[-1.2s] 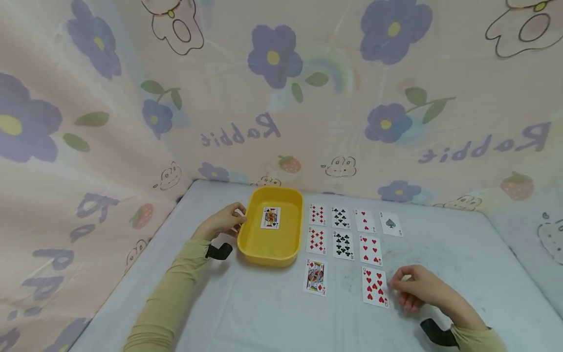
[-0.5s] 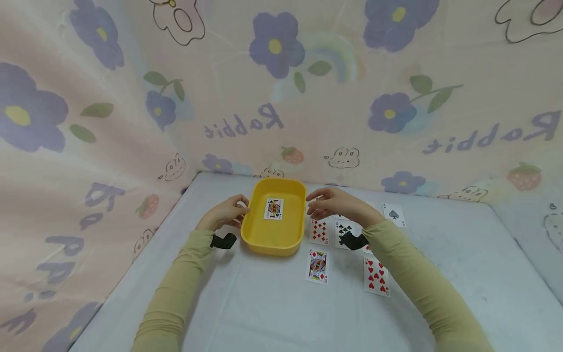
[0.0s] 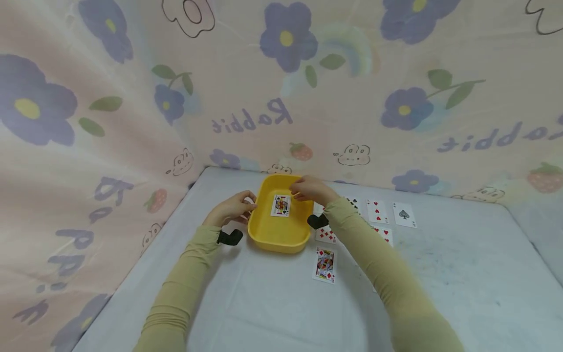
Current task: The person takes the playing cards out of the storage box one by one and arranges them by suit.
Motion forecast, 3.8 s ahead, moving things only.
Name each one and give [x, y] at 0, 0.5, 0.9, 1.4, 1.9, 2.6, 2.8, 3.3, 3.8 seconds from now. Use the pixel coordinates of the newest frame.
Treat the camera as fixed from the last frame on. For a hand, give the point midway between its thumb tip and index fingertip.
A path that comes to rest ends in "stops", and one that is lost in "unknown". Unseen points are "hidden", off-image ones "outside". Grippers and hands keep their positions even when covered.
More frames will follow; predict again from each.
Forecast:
king of spades playing card: [281, 205] [280, 206] [270, 228] [274, 232] [278, 231] [279, 212] [294, 204] [375, 205] [416, 241]
right hand: [292, 189] [288, 191] [277, 205] [274, 213] [277, 216] [291, 204] [311, 200] [389, 221] [432, 257]

